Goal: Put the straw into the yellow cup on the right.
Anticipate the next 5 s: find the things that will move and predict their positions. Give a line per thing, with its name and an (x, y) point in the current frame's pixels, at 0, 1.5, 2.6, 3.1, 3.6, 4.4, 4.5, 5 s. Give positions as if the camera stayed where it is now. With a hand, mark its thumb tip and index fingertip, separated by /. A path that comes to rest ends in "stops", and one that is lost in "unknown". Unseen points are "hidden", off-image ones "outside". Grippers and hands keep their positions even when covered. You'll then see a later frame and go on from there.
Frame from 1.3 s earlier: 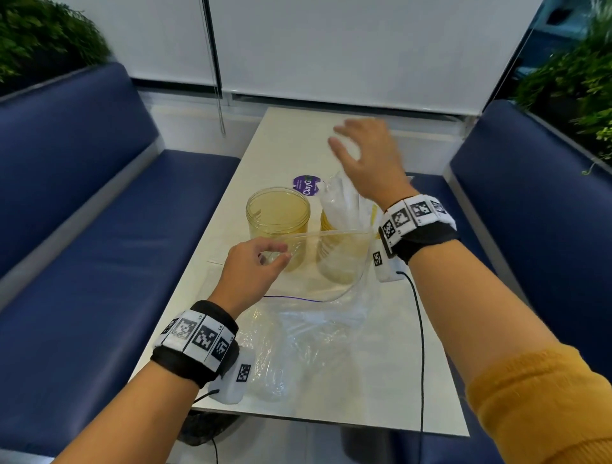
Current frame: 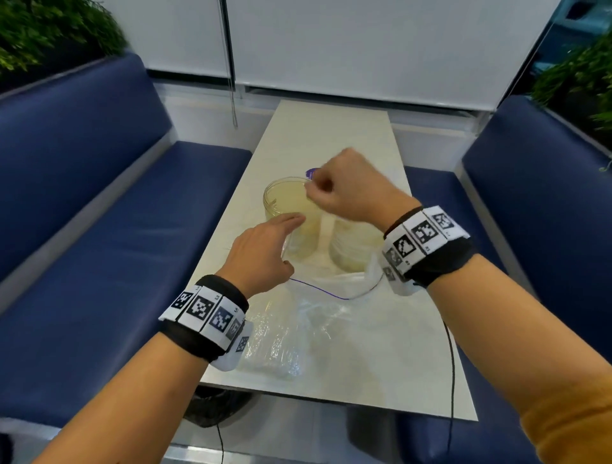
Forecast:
clear zip bag with few straws: (330, 297) (346, 238) (322, 233) (337, 243) (331, 278) (321, 283) (322, 281) (334, 278)
bunch of white wrapped straws: hidden (322, 226) (331, 220) (331, 215) (344, 169) (400, 174) (398, 178) (387, 191)
left hand: (288, 263)/(306, 214) (276, 212)/(284, 219) (260, 191)/(263, 200) (289, 178)/(296, 170) (292, 208)/(292, 213) (266, 233)/(270, 237) (269, 233)/(274, 236) (280, 223)/(284, 228)
right hand: (309, 181)/(333, 200) (299, 246)/(300, 229) (306, 217)/(317, 242) (321, 232)/(313, 230) (321, 171)/(314, 167) (378, 167)/(388, 170) (374, 170)/(387, 179) (373, 151)/(376, 151)

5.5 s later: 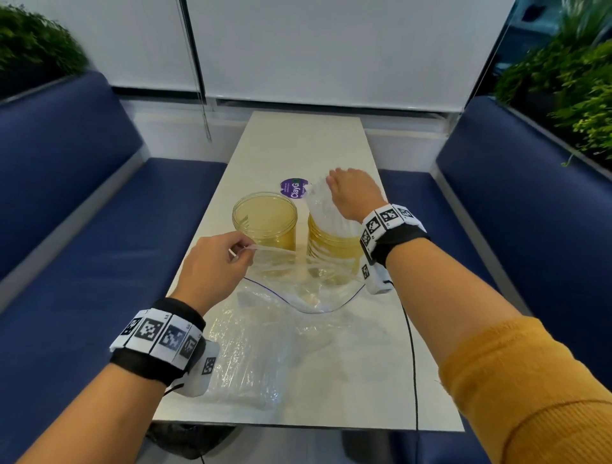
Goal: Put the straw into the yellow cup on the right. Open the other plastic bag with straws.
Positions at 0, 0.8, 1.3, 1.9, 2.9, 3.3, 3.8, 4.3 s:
clear zip bag with few straws: (308, 301) (282, 294) (262, 303) (311, 334) (269, 426) stops
clear zip bag full of straws: (249, 359) (249, 359) (249, 359) (227, 352) (224, 253) (275, 293) (286, 295) (275, 309)
left hand: (252, 244)/(255, 249) (233, 235)/(244, 247) (226, 242)/(242, 249) (185, 300)/(178, 307) (159, 237)/(163, 243) (199, 228)/(183, 198) (273, 235)/(270, 246) (280, 268)/(261, 283)
right hand: (333, 176)/(335, 182) (313, 183)/(322, 169) (313, 271)/(323, 268) (336, 306)/(346, 308) (311, 193)/(306, 193) (315, 263)/(339, 232) (342, 255)/(359, 224) (306, 244)/(299, 238)

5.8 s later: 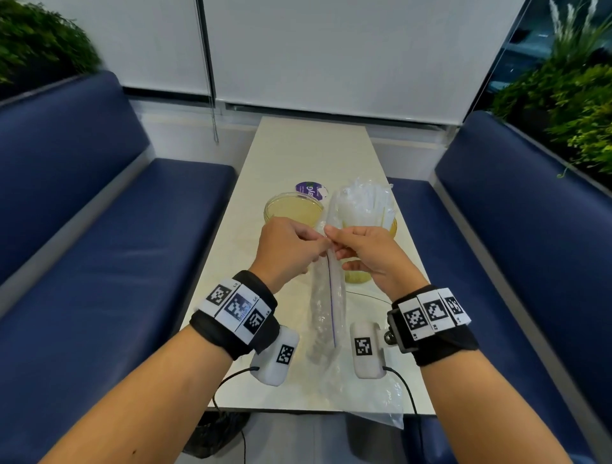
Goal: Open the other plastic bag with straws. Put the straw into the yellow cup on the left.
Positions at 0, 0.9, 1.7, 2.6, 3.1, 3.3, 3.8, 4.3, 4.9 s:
clear zip bag full of straws: (328, 287) (321, 291) (326, 284) (318, 287) (310, 296) (309, 293) (304, 296) (296, 289) (260, 286)
bunch of clear wrapped straws: hidden hidden hidden hidden hidden hidden (264, 229) (254, 177) (289, 191)
left hand: (328, 239)/(328, 245) (313, 223)/(311, 237) (300, 243)/(301, 226) (273, 256)/(292, 232) (278, 260)/(284, 230) (297, 266)/(282, 229) (304, 231)/(290, 242) (284, 243)/(270, 239) (216, 255)/(221, 241)
right hand: (324, 228)/(329, 241) (327, 236)/(332, 248) (372, 240)/(374, 238) (358, 220)/(360, 216) (285, 253)/(298, 251) (290, 233)/(299, 230) (252, 199)/(264, 198) (248, 156)/(269, 178) (290, 170)/(306, 186)

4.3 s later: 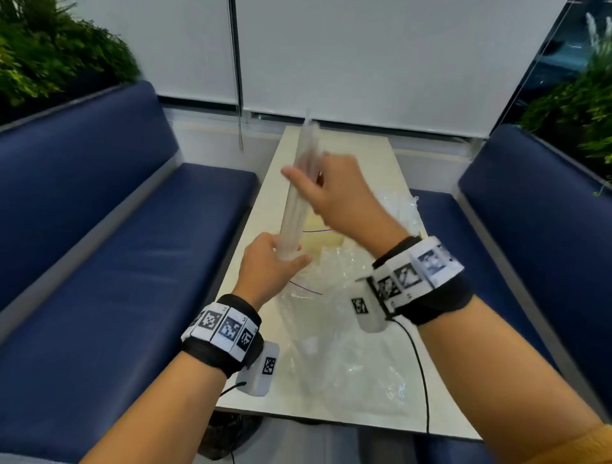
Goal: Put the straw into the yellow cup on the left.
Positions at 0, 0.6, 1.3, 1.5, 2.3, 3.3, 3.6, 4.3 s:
clear zip bag full of straws: (320, 297) (284, 292) (293, 299) (296, 301) (308, 303) (294, 310) (291, 313) (274, 291)
bunch of clear wrapped straws: (299, 189) (319, 200) (296, 206) stops
bunch of clear wrapped straws: hidden hidden hidden hidden (257, 234) (256, 230) (261, 207) (316, 151)
left hand: (311, 252)/(296, 247) (244, 259)/(249, 246) (249, 253)/(268, 235) (254, 253)/(271, 234) (330, 254)/(288, 234) (276, 236)/(285, 237) (304, 265)/(277, 245) (266, 259)/(253, 243)
right hand: (284, 167)/(302, 188) (317, 180)/(331, 195) (275, 238)/(289, 225) (277, 250)/(298, 239) (248, 202)/(270, 198) (239, 236)/(251, 232) (247, 199)/(252, 196) (314, 135)/(320, 131)

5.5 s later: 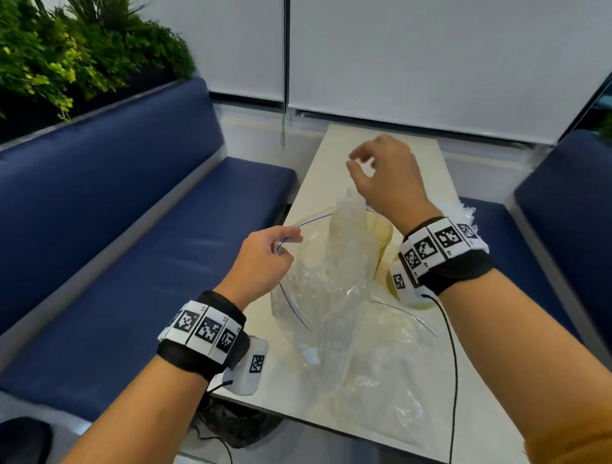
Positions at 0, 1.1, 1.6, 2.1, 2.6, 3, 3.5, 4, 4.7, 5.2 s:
clear zip bag full of straws: (320, 297) (328, 315) (335, 312) (332, 312) (321, 311) (324, 300) (308, 297) (314, 295) stops
bunch of clear wrapped straws: hidden hidden (313, 238) (304, 241) (307, 210) (353, 90) (371, 178) (377, 202) hidden hidden
left hand: (284, 253)/(300, 230) (331, 268)/(317, 237) (351, 260)/(323, 234) (319, 244)/(319, 259) (333, 261)/(311, 253) (324, 264)/(306, 240) (297, 262)/(287, 240) (303, 256)/(295, 237) (297, 250)/(294, 234) (292, 252)/(299, 229)
right hand: (350, 158)/(351, 158) (323, 250)/(317, 249) (294, 222)/(297, 216) (283, 244)/(290, 237) (290, 196)/(293, 198) (353, 23)/(350, 34) (367, 148)/(371, 143) (364, 188)/(394, 158) (356, 182)/(356, 181) (338, 151)/(346, 173)

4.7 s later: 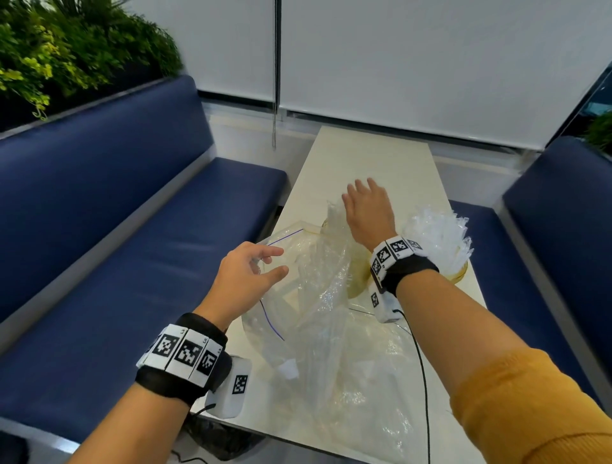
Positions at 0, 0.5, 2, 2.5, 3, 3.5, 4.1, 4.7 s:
clear zip bag full of straws: (304, 311) (308, 311) (321, 331) (314, 335) (300, 312) (298, 310) (305, 306) (305, 306)
bunch of clear wrapped straws: hidden hidden (303, 266) (284, 245) (351, 147) (367, 187) (354, 223) hidden
left hand: (286, 264)/(283, 247) (280, 266)/(288, 242) (340, 273)/(318, 247) (310, 253)/(313, 251) (302, 281)/(290, 257) (293, 266)/(286, 248) (273, 262)/(287, 243) (279, 282)/(295, 246)
right hand: (348, 191)/(348, 189) (329, 162)/(338, 184) (260, 212)/(285, 219) (261, 255)/(289, 250) (350, 94)/(377, 137) (356, 168)/(371, 184) (358, 189)/(358, 160) (321, 189)/(327, 200)

